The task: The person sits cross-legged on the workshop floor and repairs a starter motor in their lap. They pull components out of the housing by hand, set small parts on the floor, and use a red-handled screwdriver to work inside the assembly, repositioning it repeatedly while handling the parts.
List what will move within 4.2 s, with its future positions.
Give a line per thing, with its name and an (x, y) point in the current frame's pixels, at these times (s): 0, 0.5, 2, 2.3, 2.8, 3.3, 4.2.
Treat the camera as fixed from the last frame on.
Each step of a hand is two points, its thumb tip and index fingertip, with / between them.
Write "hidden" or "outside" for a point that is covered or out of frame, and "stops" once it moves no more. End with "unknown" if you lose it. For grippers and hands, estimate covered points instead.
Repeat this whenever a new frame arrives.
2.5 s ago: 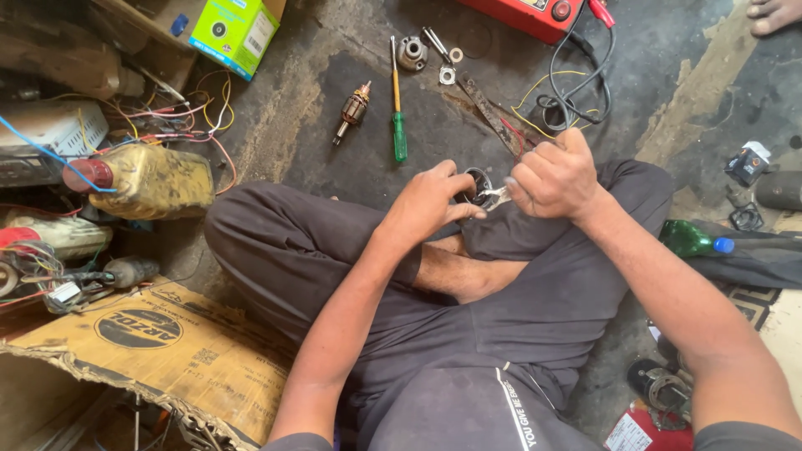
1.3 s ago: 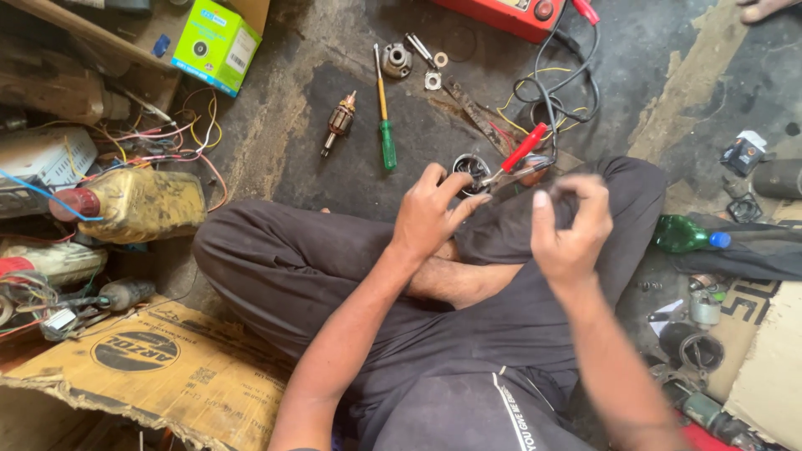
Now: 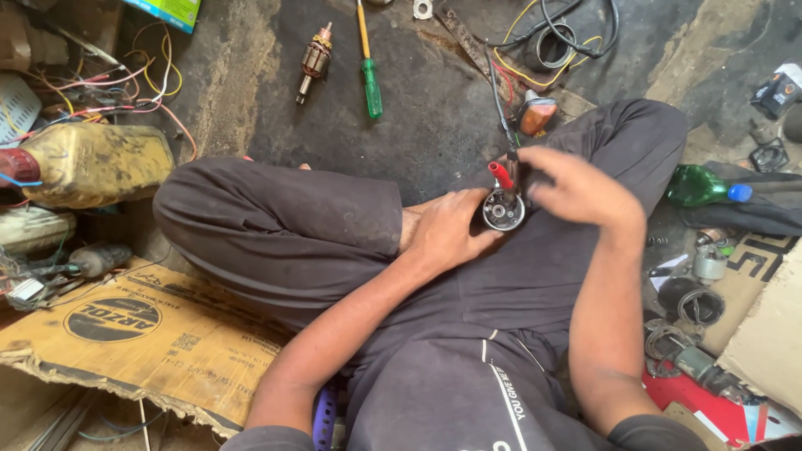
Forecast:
red-handled clamp with black cable: (505, 175) (508, 179) (496, 181) (493, 180) (497, 177) (496, 173) (484, 175)
left hand: (500, 231)/(486, 192) (501, 244)/(487, 200) (501, 225)/(495, 180) (500, 224)/(493, 182) (504, 224)/(496, 178) (506, 222)/(494, 175) (489, 229)/(495, 196)
right hand: (534, 185)/(515, 151) (483, 97)/(466, 76) (531, 204)/(534, 193) (514, 208)/(515, 194) (514, 208)/(513, 193) (510, 208)/(509, 194) (498, 228)/(501, 209)

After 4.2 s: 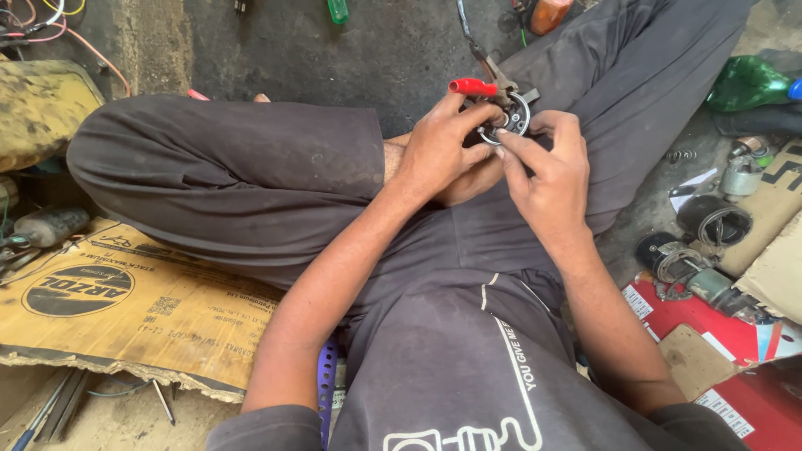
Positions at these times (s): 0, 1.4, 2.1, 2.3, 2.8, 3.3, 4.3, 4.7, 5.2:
round metal starter motor housing: (506, 120) (512, 117) (517, 119) (516, 120) (517, 119) (519, 120) (518, 122) stops
red-handled clamp with black cable: (482, 86) (502, 83) (510, 80) (510, 80) (510, 80) (511, 80) (511, 85) (518, 96) (520, 88)
left hand: (490, 153)/(496, 112) (504, 145)/(506, 109) (513, 141)/(513, 108) (508, 145)/(511, 110) (517, 142)/(514, 110) (511, 143)/(512, 108) (506, 150)/(510, 107) (511, 150)/(515, 111) (525, 144)/(518, 108)
right hand: (499, 151)/(503, 128) (499, 127)/(514, 132) (541, 120)/(537, 112) (512, 136)/(527, 127) (523, 132)/(523, 116) (524, 124)/(532, 113) (521, 135)/(528, 119) (523, 141)/(527, 129) (531, 134)/(536, 123)

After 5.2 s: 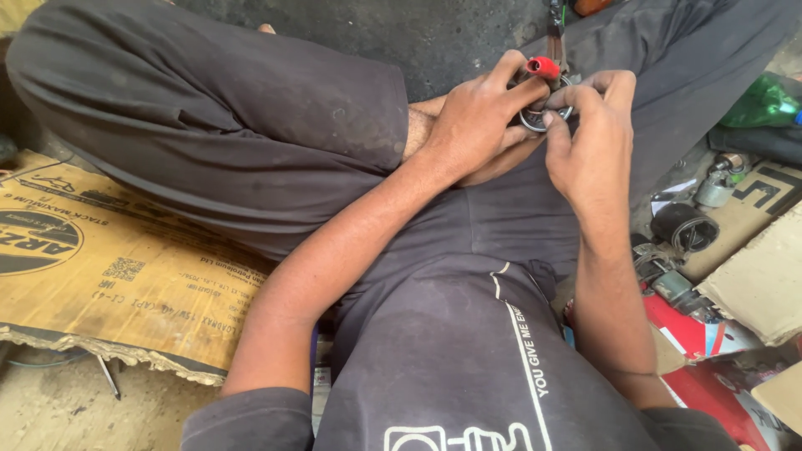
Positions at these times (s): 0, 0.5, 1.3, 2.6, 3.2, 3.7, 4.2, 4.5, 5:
left hand: (539, 128)/(542, 88) (540, 124)/(541, 85) (544, 127)/(547, 90) (522, 129)/(535, 73) (524, 127)/(528, 82) (523, 131)/(533, 80) (519, 131)/(536, 76) (519, 130)/(535, 79) (530, 124)/(532, 79)
right hand: (551, 118)/(559, 107) (547, 116)/(554, 102) (560, 123)/(563, 110) (541, 114)/(540, 103) (545, 120)/(537, 108) stops

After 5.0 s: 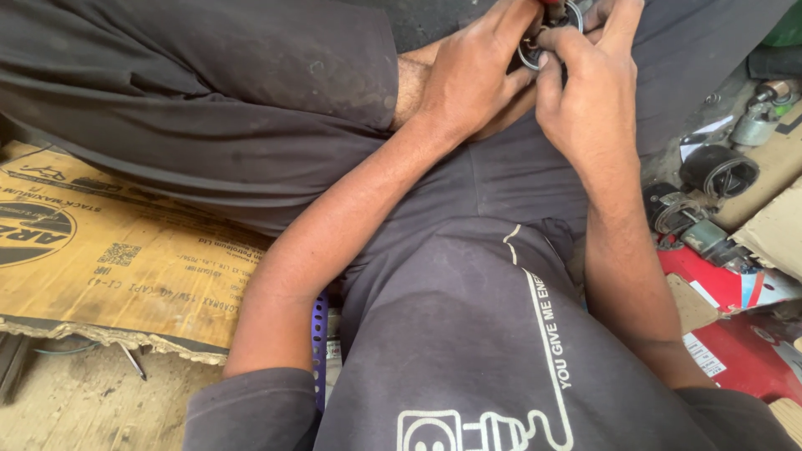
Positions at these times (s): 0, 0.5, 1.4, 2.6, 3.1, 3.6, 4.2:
round metal starter motor housing: (546, 38) (546, 43) (546, 45) (543, 55) stops
left hand: (539, 65)/(539, 10) (535, 68)/outside (538, 67)/(535, 12) (526, 75)/(528, 17) (529, 74)/(522, 25) (538, 85)/(540, 42) (536, 85)/(520, 46)
right hand: (550, 62)/(546, 47) (549, 61)/(549, 45) (548, 60)/(546, 48) (536, 77)/(541, 62) (543, 75)/(543, 58) (559, 67)/(549, 55) (560, 62)/(566, 59)

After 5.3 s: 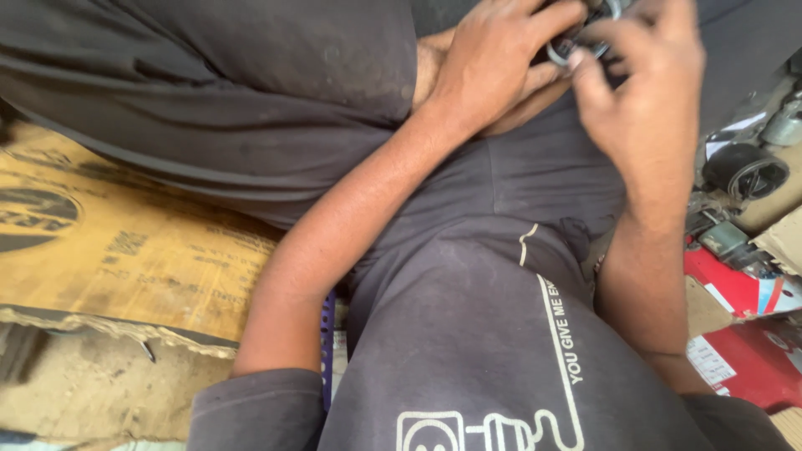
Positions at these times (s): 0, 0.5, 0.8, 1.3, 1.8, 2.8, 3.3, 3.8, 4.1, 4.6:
round metal starter motor housing: (581, 34) (559, 27) (560, 19) (563, 31) (563, 32) (566, 33) (567, 32) (568, 37) (568, 41) (574, 38)
left hand: (563, 73)/(571, 24) (540, 60)/(556, 13) (545, 60)/(557, 9) (541, 65)/(563, 8) (545, 62)/(565, 3) (553, 56)/outside (556, 60)/outside (556, 64)/outside stops
right hand: (589, 60)/(592, 44) (557, 54)/(576, 33) (563, 43)/(574, 31) (568, 32)/(576, 16) (566, 35)/(577, 17) (565, 39)/(577, 24) (571, 46)/(574, 30) (571, 59)/(572, 43) (569, 62)/(572, 51) (555, 82)/(568, 51)

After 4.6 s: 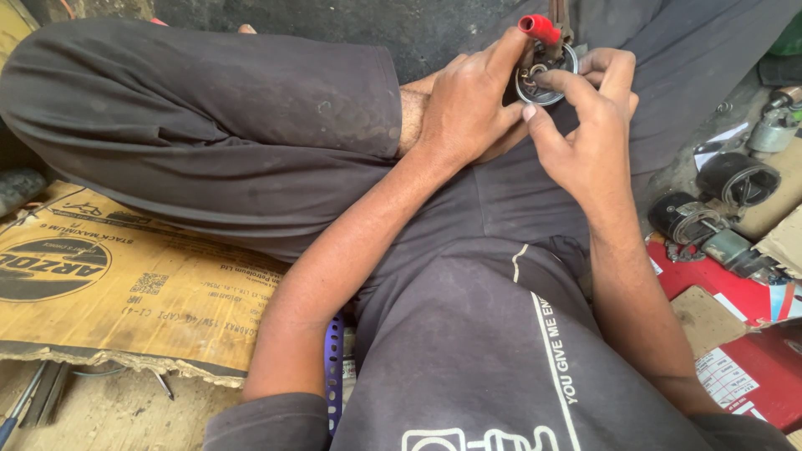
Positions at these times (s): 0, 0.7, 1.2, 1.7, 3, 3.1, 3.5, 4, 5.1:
left hand: (531, 103)/(525, 33) (526, 102)/(523, 31) (533, 98)/(533, 43) (526, 100)/(532, 59) (527, 104)/(528, 65) (530, 104)/(532, 65) (532, 104)/(533, 63) (527, 110)/(538, 59) (537, 107)/(544, 58)
right hand: (532, 116)/(540, 88) (529, 116)/(539, 88) (529, 115)/(540, 87) (526, 109)/(542, 77) (524, 117)/(541, 84) (525, 113)/(542, 80) (528, 114)/(545, 81) (557, 92)/(553, 75) (546, 91)/(555, 82)

